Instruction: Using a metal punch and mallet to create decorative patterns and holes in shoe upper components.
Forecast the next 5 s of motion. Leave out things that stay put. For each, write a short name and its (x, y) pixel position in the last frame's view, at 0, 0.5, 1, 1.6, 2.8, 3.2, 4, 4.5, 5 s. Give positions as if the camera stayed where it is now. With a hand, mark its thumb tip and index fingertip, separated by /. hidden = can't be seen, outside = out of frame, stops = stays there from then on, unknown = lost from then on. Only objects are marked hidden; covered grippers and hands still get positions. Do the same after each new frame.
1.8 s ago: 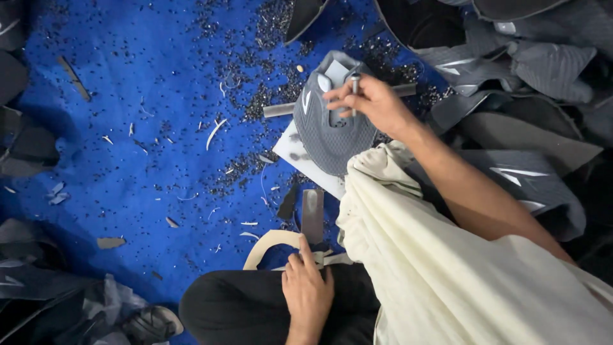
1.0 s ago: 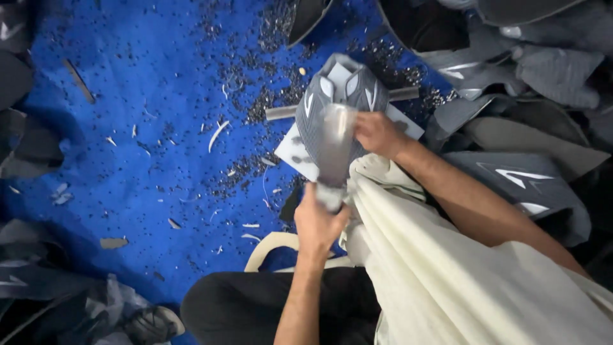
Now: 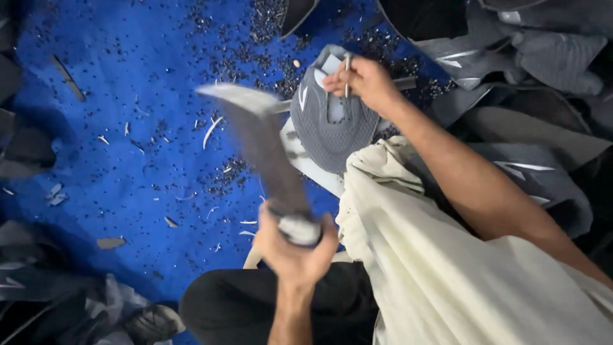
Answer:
flat metal striking bar with wrapped handle: (276, 177) (302, 156) (306, 159) (304, 163) (301, 168) (260, 282) (292, 154) (300, 119) (314, 253)
thin metal hole punch: (347, 76) (349, 58) (358, 44) (366, 40) (316, 110) (324, 82) (326, 49) (362, 56) (393, 62)
left hand: (330, 215)/(299, 207) (334, 195)/(310, 194) (334, 194)/(313, 187) (329, 191)/(309, 183) (316, 192)/(291, 190) (307, 218)/(274, 214) (319, 190)/(297, 183) (310, 173)/(289, 166) (300, 147)/(272, 138)
right hand: (347, 63)/(342, 71) (343, 60)/(341, 67) (349, 50)/(346, 61) (356, 40)/(351, 50) (318, 100)/(310, 98) (318, 81)/(316, 84) (317, 54)/(315, 60) (314, 70)/(311, 64) (383, 63)/(377, 56)

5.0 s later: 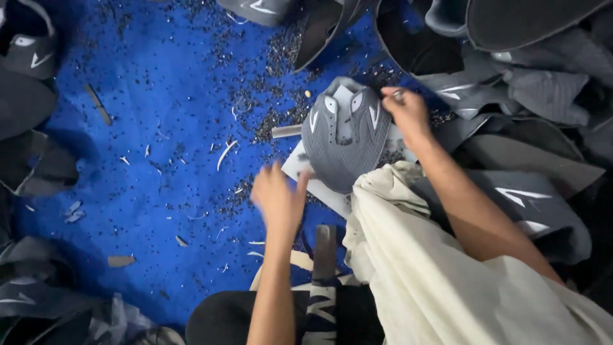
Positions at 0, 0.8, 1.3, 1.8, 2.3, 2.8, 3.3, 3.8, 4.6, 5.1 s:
flat metal striking bar with wrapped handle: (324, 280) (324, 280) (324, 280) (324, 280) (325, 264) (327, 249) (322, 279) (284, 309) (334, 179) (330, 182)
thin metal hole punch: (397, 97) (406, 109) hidden hidden hidden (403, 110) (351, 127) (348, 141) (354, 126) (357, 117)
gray shoe upper with white marks: (326, 27) (337, 73) (343, 143) (345, 128) (343, 136) stops
left hand: (312, 173)/(286, 165) (325, 73)/(303, 48) (333, 165)/(297, 134) (307, 155)/(324, 137) (342, 209)/(349, 179) (339, 260)/(321, 229) (336, 300)/(309, 273) (331, 275)/(305, 256) (347, 216)/(329, 210) (348, 210)/(329, 208)
right hand: (388, 98)/(382, 92) (384, 112)/(398, 80) (373, 138)/(363, 111) (384, 109)/(363, 96) (383, 165)/(363, 142) (390, 114)/(383, 108) (346, 127)/(345, 129) (347, 144)/(337, 139) (348, 125)/(341, 123) (352, 114)/(344, 116)

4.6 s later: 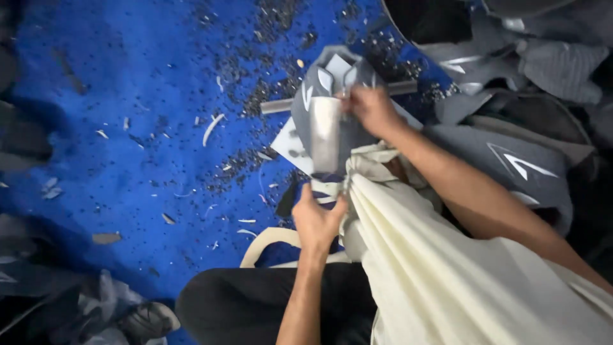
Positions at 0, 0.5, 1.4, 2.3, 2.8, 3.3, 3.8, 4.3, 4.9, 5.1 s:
flat metal striking bar with wrapped handle: (327, 158) (323, 162) (308, 179) (310, 170) (307, 164) (308, 161) (306, 159) (310, 125) (316, 249) (316, 249)
thin metal hole punch: (349, 102) (352, 91) (344, 73) (330, 95) (323, 107) (328, 99) (324, 84) (359, 83) (397, 83) (410, 93)
gray shoe upper with white marks: (337, 107) (337, 107) (337, 107) (337, 107) (337, 107) (337, 107) (337, 107) (337, 107) (328, 63) hidden
left hand: (340, 197)/(321, 190) (341, 191)/(322, 189) (338, 178)/(312, 172) (328, 202)/(309, 196) (323, 195)/(302, 187) (328, 191)/(308, 183) (325, 187)/(303, 180) (322, 175)/(299, 160) (293, 60)/(274, 56) outside
right hand: (343, 100)/(336, 97) (348, 88)/(338, 90) (347, 71)/(339, 69) (323, 120)/(311, 117) (327, 107)/(318, 99) (326, 92)/(319, 88) (322, 84)/(320, 80) (324, 75)/(316, 69) (401, 70)/(390, 78) (415, 75)/(401, 79)

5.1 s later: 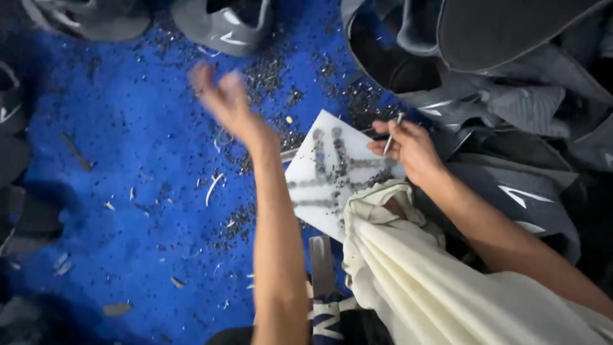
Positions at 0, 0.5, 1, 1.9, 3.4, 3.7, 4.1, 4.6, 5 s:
flat metal striking bar with wrapped handle: (324, 292) (324, 292) (324, 292) (324, 292) (315, 223) outside (320, 213) (323, 205) (322, 226)
thin metal hole punch: (393, 134) (368, 142) hidden hidden (349, 119) (338, 133) (344, 133) (343, 124) (334, 141)
gray shoe upper with white marks: (224, 24) (295, 74) (304, 157) (327, 153) (329, 165) stops
left hand: (232, 79)/(194, 68) (309, 122)/(294, 106) (277, 164)/(271, 156) (333, 229)/(337, 200) (344, 261)/(324, 255) (327, 321)/(279, 314) (346, 250)/(323, 242) (347, 240)/(325, 231) (341, 246)/(318, 236)
right hand: (395, 118)/(382, 122) (368, 139)/(359, 147) (343, 162)/(336, 143) (363, 185)/(350, 169) (339, 127)/(333, 133) (332, 138)/(329, 141) (338, 139)/(333, 141) (336, 132)/(332, 132) (330, 138)/(324, 136)

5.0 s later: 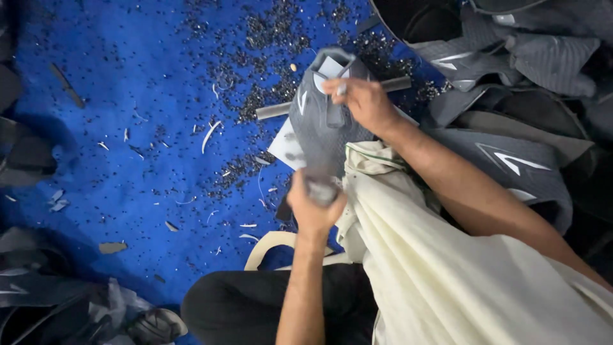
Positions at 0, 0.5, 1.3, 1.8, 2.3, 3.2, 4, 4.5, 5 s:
flat metal striking bar with wrapped handle: (319, 177) (254, 279) (247, 318) (184, 265) (227, 192) (305, 155) (316, 273) (320, 253) (320, 253)
thin metal hole punch: (341, 91) (343, 60) (321, 95) (321, 88) (325, 78) (326, 66) (384, 58) (381, 3) (347, 115)
gray shoe upper with white marks: (330, 111) (330, 111) (330, 111) (330, 111) (330, 111) (330, 111) (330, 111) (225, 9) hidden
gray shoe upper with white marks: (414, 19) (414, 19) (414, 19) (414, 19) (414, 19) (414, 19) (414, 19) outside (290, 112)
left hand: (336, 197)/(314, 185) (333, 205)/(305, 202) (294, 297)/(244, 293) (311, 244)/(279, 235) (314, 213)/(280, 210) (325, 184)/(304, 179) (312, 278)/(289, 267) (229, 71)/(217, 64) (281, 141)/(275, 134)
right hand: (337, 86)/(331, 84) (339, 63)/(335, 64) (315, 97)/(311, 101) (317, 87)/(313, 91) (319, 76)/(315, 78) (321, 69)/(316, 69) (393, 43)/(371, 46) (373, 9)/outside (346, 116)/(341, 111)

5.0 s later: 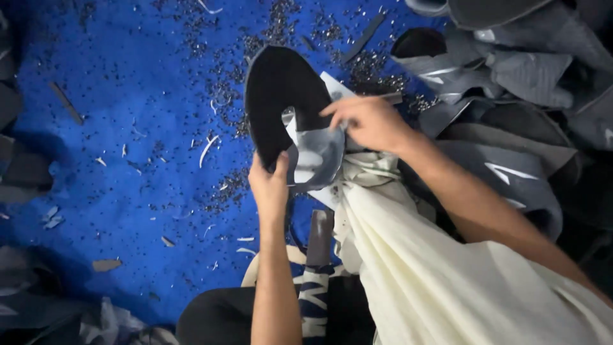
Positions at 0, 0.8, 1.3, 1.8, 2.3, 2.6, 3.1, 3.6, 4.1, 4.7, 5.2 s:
flat metal striking bar with wrapped handle: (317, 266) (317, 266) (317, 266) (297, 239) (315, 189) (251, 302) (246, 226) (315, 180) (263, 295) (243, 293) (306, 199)
thin metal hole punch: (345, 125) (363, 149) (345, 92) (335, 116) (345, 115) (342, 103) (344, 104) (336, 114) (342, 81) (349, 67) (366, 68)
gray shoe upper with white marks: (292, 120) (330, 122) stops
left hand: (282, 149)/(276, 143) (301, 169)/(312, 149) (334, 236)/(320, 209) (319, 284)/(284, 248) (335, 220)/(314, 214) (321, 273)/(284, 255) (331, 227)/(299, 225) (335, 203)/(316, 195) (324, 251)/(268, 251) (315, 239)/(264, 230) (328, 232)/(314, 222)
right hand: (344, 125)/(339, 120) (373, 147)/(349, 120) (339, 103)/(334, 100) (332, 120)/(330, 124) (339, 116)/(331, 117) (336, 108)/(331, 111) (337, 101)/(333, 105) (333, 109)/(326, 106) (339, 79)/(334, 83) (346, 60)/(341, 66) (365, 54)/(357, 62)

